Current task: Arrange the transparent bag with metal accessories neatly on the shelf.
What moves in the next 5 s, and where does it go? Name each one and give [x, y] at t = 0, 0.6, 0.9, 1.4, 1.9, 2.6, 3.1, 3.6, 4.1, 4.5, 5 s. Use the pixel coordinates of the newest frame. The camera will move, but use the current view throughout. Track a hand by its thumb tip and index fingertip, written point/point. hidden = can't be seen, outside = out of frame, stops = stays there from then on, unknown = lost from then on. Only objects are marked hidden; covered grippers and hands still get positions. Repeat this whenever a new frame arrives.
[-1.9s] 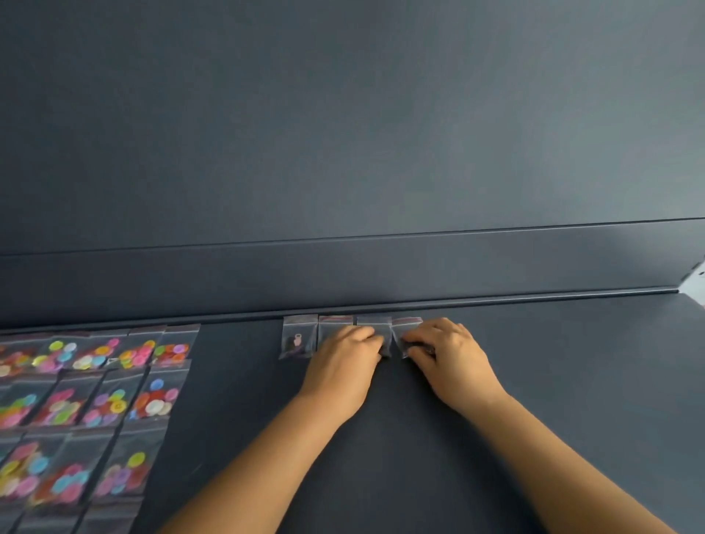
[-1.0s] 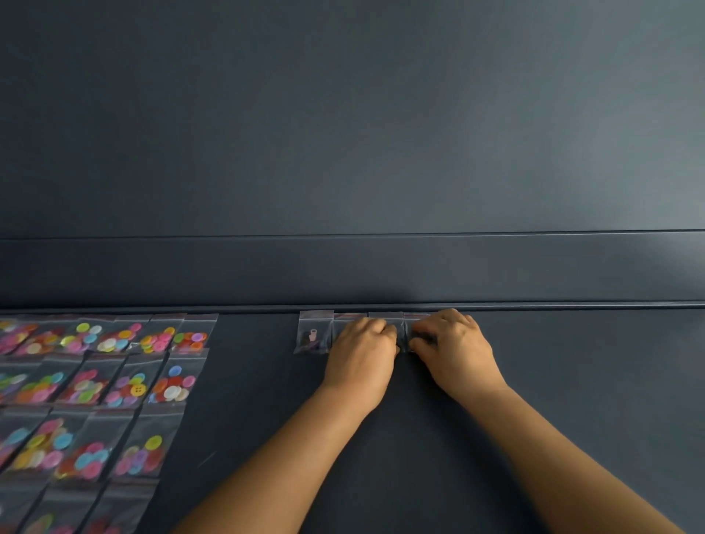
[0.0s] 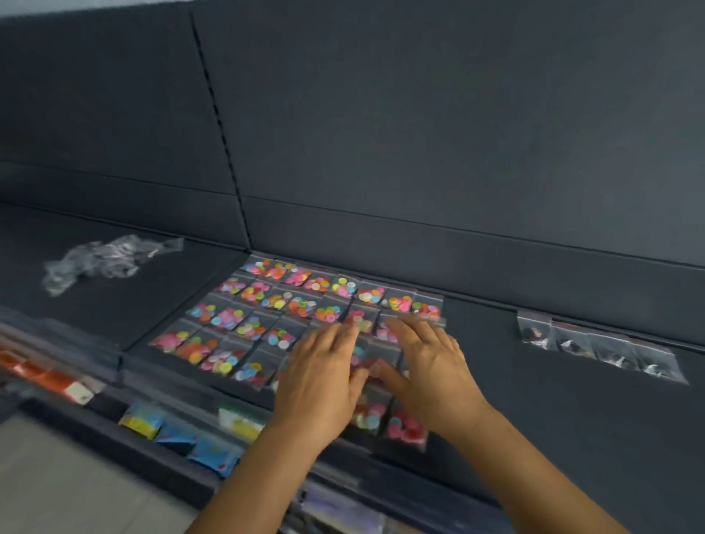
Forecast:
small clear bag of metal accessories: hidden hidden hidden hidden [82, 291] [79, 282] [105, 263] [205, 282] [419, 340] [526, 374] [552, 343]
small clear bag of metal accessories: hidden hidden hidden hidden [72, 265] [68, 260] [67, 248] [168, 273] [421, 360] [563, 391] [595, 351]
left hand: [370, 354]/[358, 303] [123, 361]/[117, 314] [81, 327]/[75, 289] [66, 286]/[61, 266] [70, 283]/[82, 274] [91, 286]/[86, 270] [124, 264]/[123, 252] [224, 267]/[229, 271] [425, 369]/[428, 363] [530, 372]/[530, 372] [553, 331]/[552, 343]
right hand: [373, 359]/[384, 308] [134, 357]/[157, 312] [90, 323]/[113, 284] [97, 275]/[105, 255] [119, 276]/[121, 273] [119, 284]/[119, 280] [132, 280]/[120, 269] [229, 278]/[218, 285] [440, 343]/[438, 353] [563, 377]/[560, 386] [604, 345]/[590, 351]

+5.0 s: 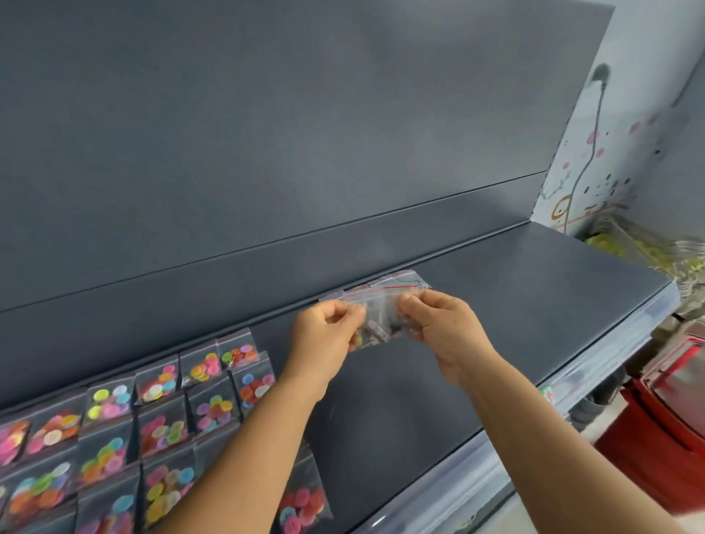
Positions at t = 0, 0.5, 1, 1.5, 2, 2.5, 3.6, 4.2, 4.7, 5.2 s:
small clear bag of metal accessories: [367, 322] [362, 334] [370, 331] [371, 331] [362, 338] stops
small clear bag of metal accessories: [399, 312] [392, 325] stops
left hand: [360, 309]/[365, 320] [348, 326]/[353, 333] [369, 330]/[367, 324] [370, 327]/[361, 323] [352, 343]/[325, 312] [157, 506]/[95, 458] unknown
right hand: [395, 299]/[391, 310] [394, 311]/[398, 321] [391, 338]/[388, 336] [388, 328]/[381, 325] [363, 340]/[348, 309] [164, 511]/[146, 431] unknown

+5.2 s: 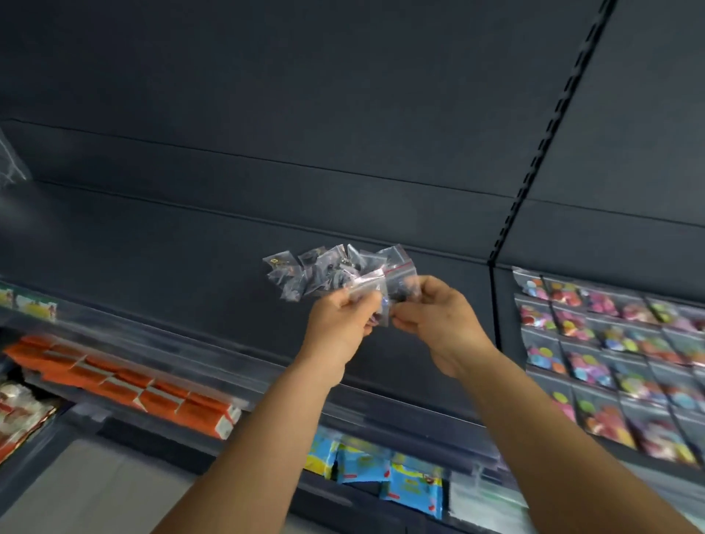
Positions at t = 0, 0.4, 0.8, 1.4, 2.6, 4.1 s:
small clear bag of metal accessories: [369, 295] [518, 308] outside outside outside outside
small clear bag of metal accessories: [402, 284] [557, 333] outside outside outside outside
left hand: [378, 294]/[382, 290] [536, 310]/[523, 302] outside outside outside outside
right hand: [389, 314]/[390, 293] [531, 304]/[526, 313] outside outside outside outside

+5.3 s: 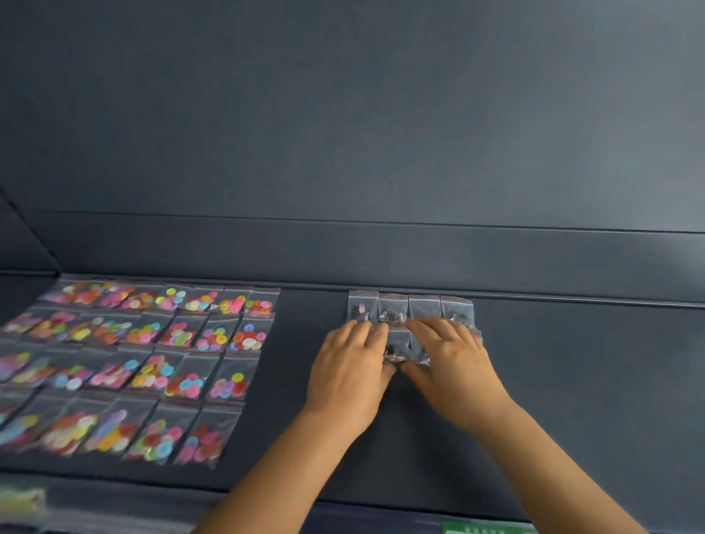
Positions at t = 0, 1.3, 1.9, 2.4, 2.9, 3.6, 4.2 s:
small clear bag of metal accessories: hidden outside outside outside outside outside [128, 383]
small clear bag of metal accessories: hidden outside outside outside outside outside [116, 395]
left hand: [396, 359]/[387, 314] outside outside outside outside outside [93, 364]/[114, 372]
right hand: [399, 358]/[404, 312] outside outside outside outside outside [141, 379]/[112, 387]

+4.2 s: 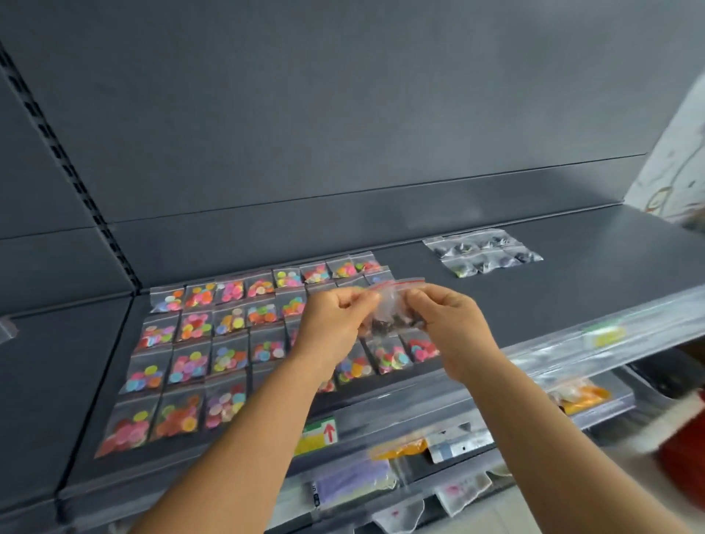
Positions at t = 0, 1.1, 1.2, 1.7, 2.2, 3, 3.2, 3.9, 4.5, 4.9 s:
small clear bag of metal accessories: [382, 308] [483, 293] stops
small clear bag of metal accessories: [409, 303] [505, 282] [502, 285] [500, 285] [500, 279] [509, 283] stops
left hand: [376, 291]/[381, 298] [479, 273]/[483, 282] [480, 271]/[475, 274] [494, 286]/[486, 276] [495, 285]/[485, 274] [440, 297]/[415, 264] [370, 324]/[339, 289] outside outside outside
right hand: [408, 294]/[395, 302] [511, 273]/[506, 276] [508, 273]/[503, 268] [509, 283]/[501, 286] [501, 283]/[498, 283] [442, 295]/[427, 266] [375, 322]/[356, 287] [4, 494]/[13, 427] outside outside

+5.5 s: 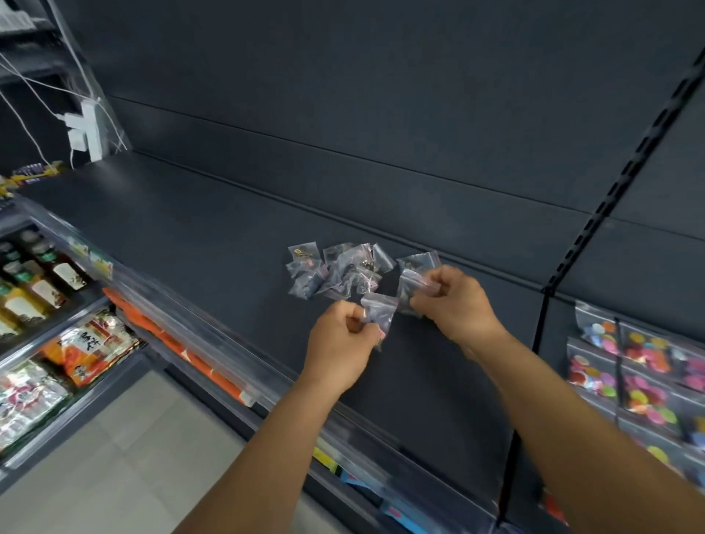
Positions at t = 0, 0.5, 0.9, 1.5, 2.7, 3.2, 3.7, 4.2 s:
small clear bag of metal accessories: [378, 315] [478, 346] outside hidden hidden hidden hidden outside
small clear bag of metal accessories: [415, 291] [515, 343] outside hidden hidden hidden hidden hidden
left hand: [377, 322]/[372, 314] [473, 358]/[481, 345] outside unknown
right hand: [414, 301]/[418, 292] [509, 332]/[500, 346] outside unknown

